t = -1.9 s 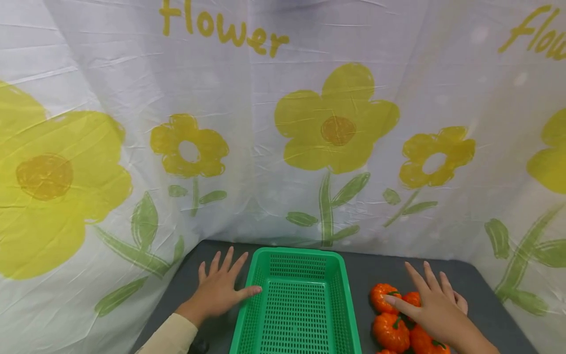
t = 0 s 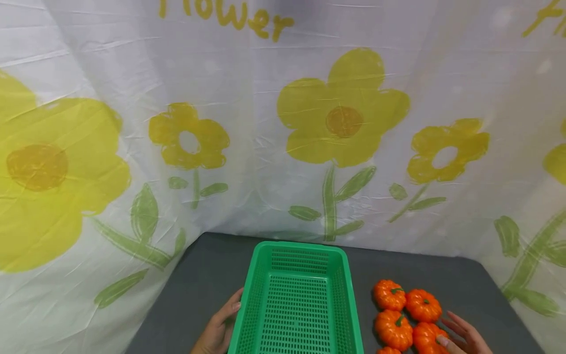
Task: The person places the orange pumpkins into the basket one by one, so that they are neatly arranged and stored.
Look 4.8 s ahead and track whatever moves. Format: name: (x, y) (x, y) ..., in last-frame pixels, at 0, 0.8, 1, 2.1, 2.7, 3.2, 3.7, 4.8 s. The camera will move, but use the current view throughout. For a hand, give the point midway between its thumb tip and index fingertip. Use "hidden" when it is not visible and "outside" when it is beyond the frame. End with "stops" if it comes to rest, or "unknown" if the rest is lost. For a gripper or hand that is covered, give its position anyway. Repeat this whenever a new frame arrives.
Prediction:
small orange pumpkin: (431, 340) (431, 340) (431, 340) hidden (445, 337) (446, 331) (431, 323) (399, 317)
right hand: (435, 316) (426, 328) (426, 328) unknown

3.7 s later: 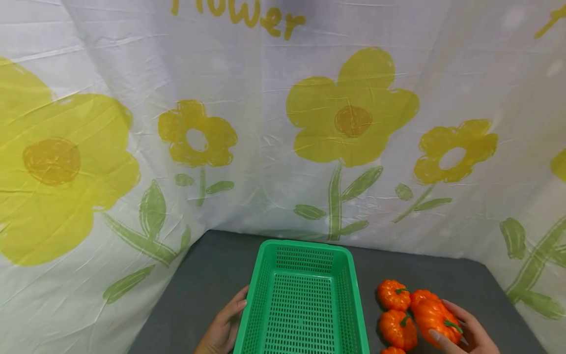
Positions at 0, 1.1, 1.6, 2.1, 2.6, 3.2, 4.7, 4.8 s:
small orange pumpkin: (438, 324) (408, 317) (390, 315) (378, 315) (365, 305) (345, 292) (305, 276) (302, 275)
right hand: (430, 309) (399, 302) (382, 302) (369, 303) (356, 296) (336, 283) (296, 266) (294, 266)

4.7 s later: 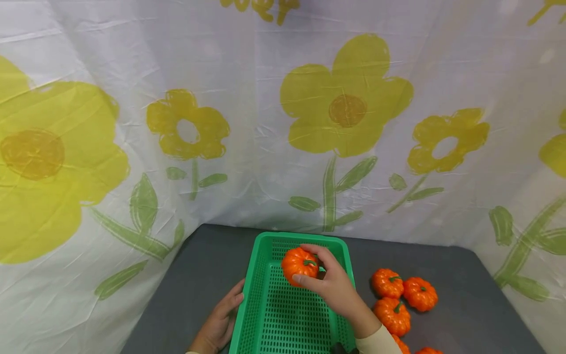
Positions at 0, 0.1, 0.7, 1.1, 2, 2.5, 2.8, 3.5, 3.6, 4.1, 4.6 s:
small orange pumpkin: (301, 267) (298, 267) (287, 260) (279, 254) (278, 267) (276, 271) stops
right hand: (292, 259) (290, 258) (277, 251) (272, 245) (269, 261) (268, 265) (269, 265) (271, 266) (271, 265) (272, 261) (274, 256)

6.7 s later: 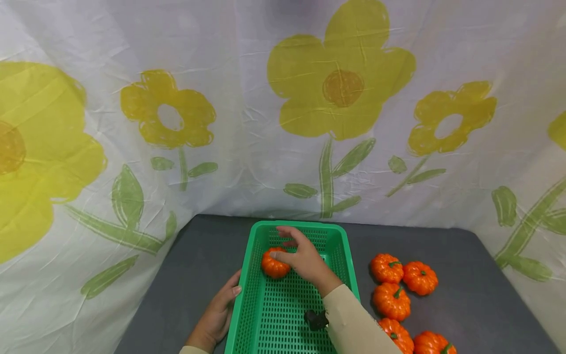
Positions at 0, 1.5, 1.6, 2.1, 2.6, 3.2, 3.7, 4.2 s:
right hand: (269, 238) (309, 220) (314, 220) (345, 222) (375, 226) (402, 230) (418, 242) (422, 252)

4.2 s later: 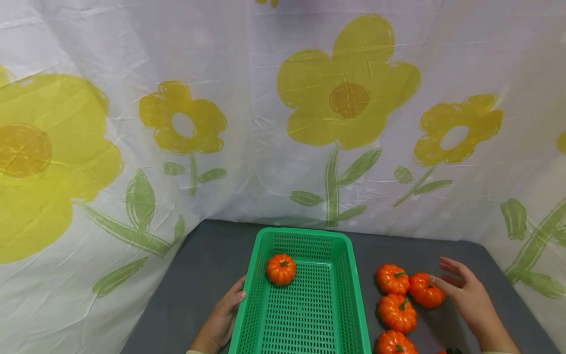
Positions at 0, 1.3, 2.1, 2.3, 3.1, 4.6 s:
small orange pumpkin: (426, 290) (425, 288) (429, 276) (430, 273) (410, 263) (344, 254)
right hand: (428, 263) (413, 278) (419, 266) (419, 263) (400, 254) (335, 249)

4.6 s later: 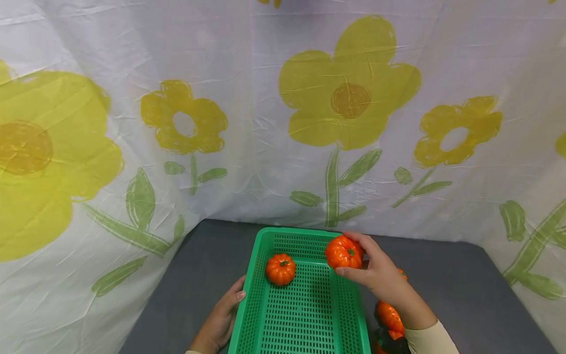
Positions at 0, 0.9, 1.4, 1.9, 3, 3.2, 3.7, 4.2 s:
small orange pumpkin: (344, 255) (318, 264) (304, 263) (297, 258) (307, 265) (307, 267) (309, 271) (310, 272)
right hand: (335, 249) (307, 258) (293, 257) (287, 251) (298, 262) (298, 264) (301, 267) (305, 261)

